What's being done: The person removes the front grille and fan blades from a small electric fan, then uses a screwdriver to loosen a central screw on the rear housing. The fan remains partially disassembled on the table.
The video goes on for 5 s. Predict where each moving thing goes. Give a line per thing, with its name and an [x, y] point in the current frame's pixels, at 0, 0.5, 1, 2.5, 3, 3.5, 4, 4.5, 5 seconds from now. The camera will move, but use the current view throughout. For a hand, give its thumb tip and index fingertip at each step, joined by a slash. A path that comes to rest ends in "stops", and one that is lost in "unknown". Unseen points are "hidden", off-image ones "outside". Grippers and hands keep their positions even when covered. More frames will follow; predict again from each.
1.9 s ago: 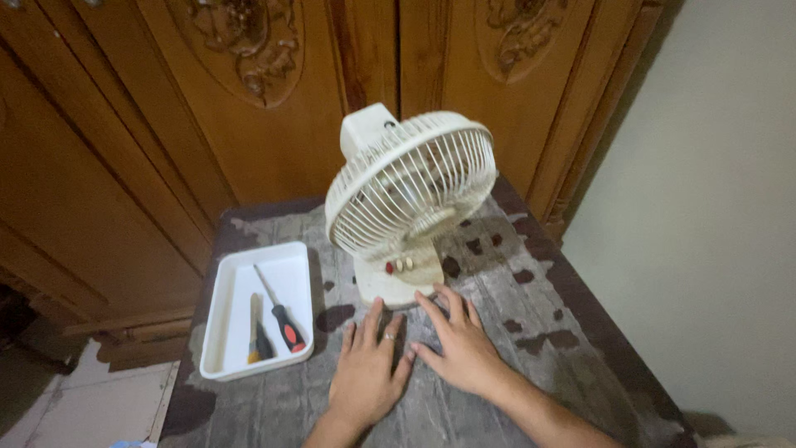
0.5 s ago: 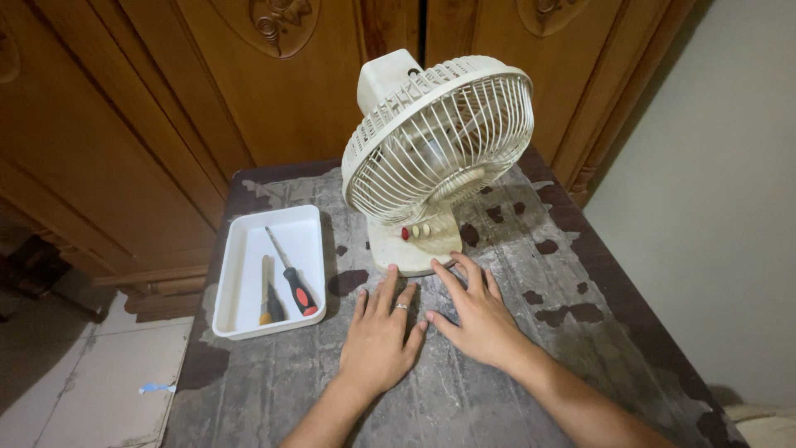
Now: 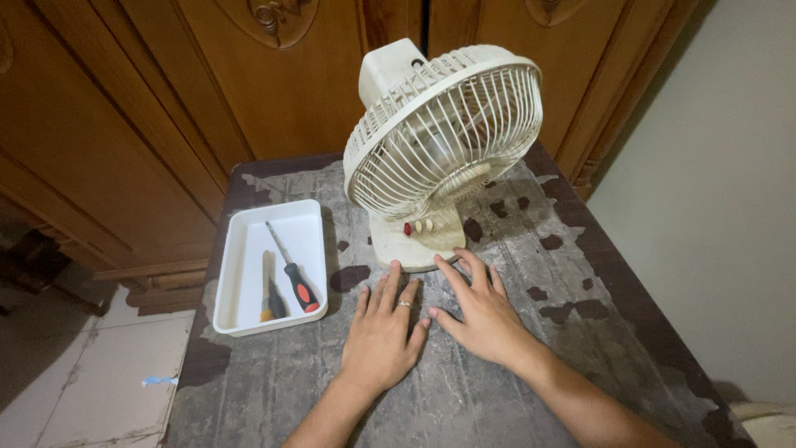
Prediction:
cream desk fan body: [424, 165] [424, 165] [424, 165] [417, 154] [416, 132] [412, 126] [416, 123] [409, 118] [410, 117]
round white front grille: [453, 149] [453, 149] [453, 149] [431, 117] [431, 87] [431, 79] [439, 83] [437, 66] [437, 66]
left hand: [423, 323]/[411, 279] [424, 322]/[410, 278] [418, 311]/[394, 263] [382, 154]/[338, 141] [364, 111]/[347, 110] [349, 136]/[335, 106] [347, 145]/[349, 119] [359, 137]/[354, 114] [379, 161]/[349, 121]
right hand: [433, 312]/[439, 257] [432, 312]/[438, 255] [440, 296]/[448, 248] [498, 116]/[512, 97] [476, 121]/[519, 83] [400, 174]/[490, 77] [386, 186]/[481, 85] [403, 177]/[420, 154] [400, 186]/[398, 165]

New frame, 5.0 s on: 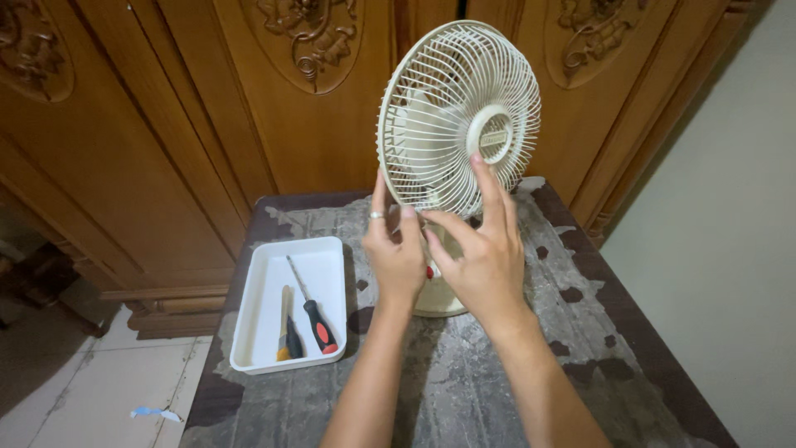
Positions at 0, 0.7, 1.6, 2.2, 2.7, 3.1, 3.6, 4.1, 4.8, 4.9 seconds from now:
cream desk fan body: [440, 169] [444, 170] [444, 174] [441, 175] [438, 175] [435, 173] [439, 176] [448, 167] [458, 172] [455, 172]
round white front grille: [470, 127] [473, 131] [473, 133] [470, 137] [468, 137] [480, 132] [490, 132] [504, 140] [569, 185] [574, 184]
left hand: [408, 209]/[382, 170] [414, 219]/[383, 174] [411, 222]/[382, 185] [406, 219]/[388, 185] [404, 222]/[387, 191] [421, 225]/[406, 194] [428, 220]/[407, 190] [451, 213]/[404, 176] [481, 216]/[414, 164] [455, 210]/[383, 167]
right hand: [427, 236]/[427, 216] [436, 241]/[439, 217] [433, 226]/[441, 216] [435, 225]/[444, 219] [437, 226]/[445, 225] [460, 219]/[465, 211] [465, 215]/[474, 203] [483, 212]/[490, 206] [600, 176]/[591, 191] [623, 166]/[612, 181]

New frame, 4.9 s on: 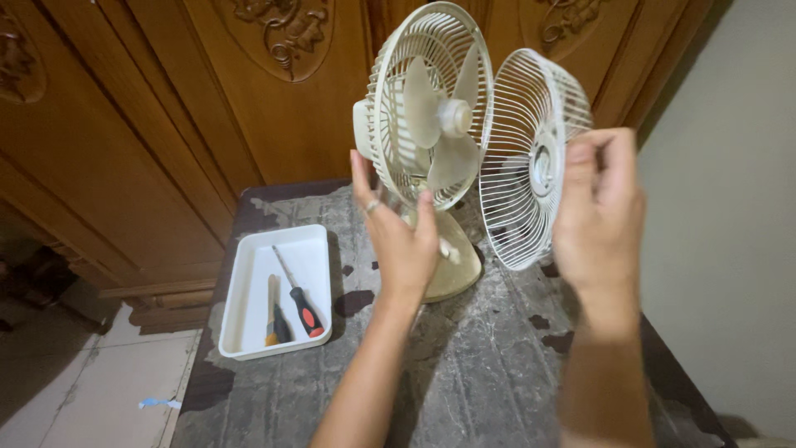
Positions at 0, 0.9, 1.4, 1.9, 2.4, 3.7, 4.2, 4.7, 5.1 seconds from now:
cream desk fan body: [425, 153] [416, 160] [419, 164] [409, 159] stops
round white front grille: [535, 159] [540, 145] [560, 159] [593, 160] [648, 163] [525, 199] [524, 203] [526, 191] [522, 176]
left hand: [427, 191]/[353, 151] [372, 185]/[352, 156] [368, 186]/[327, 152] [471, 208]/[448, 160] [534, 237]/[526, 189] [494, 223]/[460, 208] [516, 248]/[472, 193] [501, 231]/[467, 191] [494, 231]/[473, 193]
right hand: [578, 140]/[572, 155] [603, 151]/[665, 122] [627, 153]/[681, 118] [661, 150]/[705, 117] [735, 158]/[767, 130] [571, 203]/[572, 205] [561, 217]/[585, 215] [517, 237]/[535, 218] [508, 222]/[525, 211]

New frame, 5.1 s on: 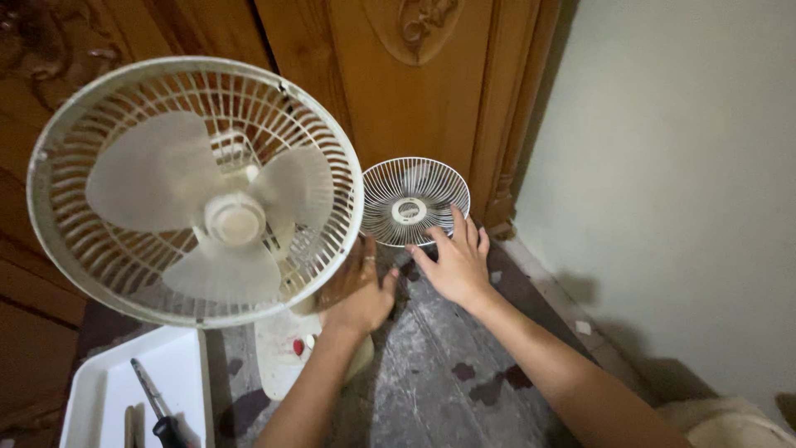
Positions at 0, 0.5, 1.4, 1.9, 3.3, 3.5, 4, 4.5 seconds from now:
cream desk fan body: [226, 236] [226, 236] [226, 236] [226, 236] [258, 256] [258, 253] [250, 265] [254, 256]
left hand: [397, 270]/[364, 230] [395, 281]/[374, 238] [382, 370]/[377, 319] [193, 367]/[140, 311] [157, 190]/[89, 171] [179, 193]/[77, 164] [173, 189]/[101, 115] [198, 189]/[78, 95]
right hand: [412, 252]/[428, 233] [401, 245]/[419, 218] [395, 293]/[409, 241] [224, 282]/[233, 162] [204, 217]/[227, 152] [208, 214]/[232, 146] [218, 212]/[249, 161] [217, 209]/[263, 174]

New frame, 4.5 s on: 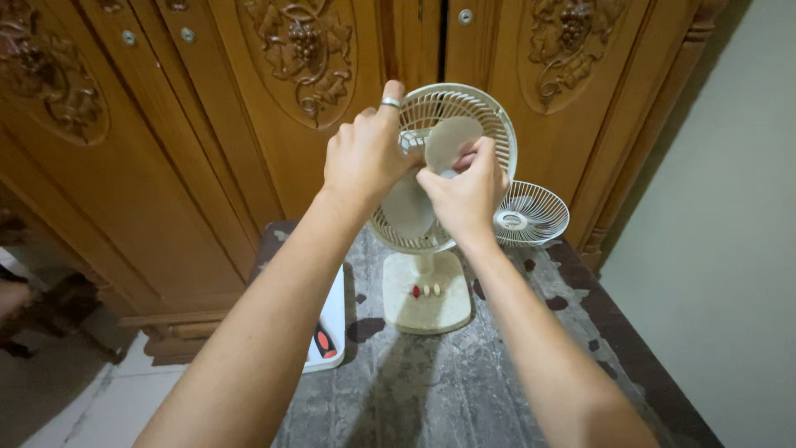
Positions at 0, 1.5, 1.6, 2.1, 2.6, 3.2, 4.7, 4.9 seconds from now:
translucent three-blade fan propeller: [445, 174] [432, 178] [431, 176] [435, 175] [448, 186] [448, 197] [441, 208] [444, 204]
left hand: [426, 154]/[392, 88] [404, 176]/[381, 81] [400, 169]/[381, 84] [394, 165]/[375, 87] [422, 177]/[385, 91] [421, 186]/[383, 90] [427, 186]/[388, 99] [424, 189]/[386, 104]
right hand: [426, 172]/[462, 156] [418, 189]/[456, 146] [426, 189]/[459, 146] [421, 185]/[455, 154] [428, 182]/[465, 173] [422, 192]/[463, 175] [426, 220]/[462, 181] [430, 224]/[460, 181]

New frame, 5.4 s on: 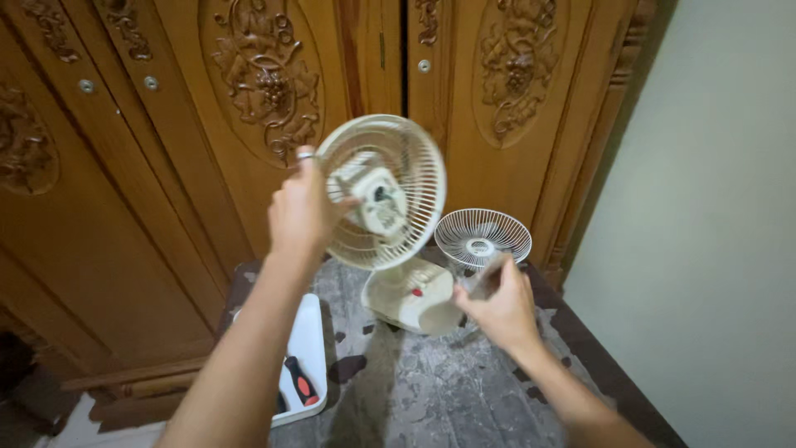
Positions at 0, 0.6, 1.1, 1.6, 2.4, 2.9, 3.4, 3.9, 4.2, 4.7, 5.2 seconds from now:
cream desk fan body: [386, 219] [392, 216] [388, 241] [402, 234] stops
translucent three-blade fan propeller: [465, 294] [449, 246] [463, 234] [481, 225] [525, 253] [509, 255] [498, 242] [495, 242] stops
left hand: [355, 200]/[306, 149] [360, 190]/[316, 129] [360, 196]/[330, 145] [422, 196]/[406, 148] [501, 270]/[500, 263] [485, 266]/[490, 257] [485, 258]/[479, 245] [495, 259]/[484, 252] [484, 265]/[475, 252] [478, 281]/[468, 259] [453, 311]/[447, 296]
right hand: [454, 289]/[484, 274] [444, 236]/[469, 213] [456, 226]/[482, 205] [478, 215]/[502, 196] [564, 263]/[587, 212] [547, 257]/[545, 234] [526, 246]/[530, 226] [520, 257]/[523, 236] [528, 258]/[530, 238] [538, 266]/[541, 245] [519, 299]/[519, 276]

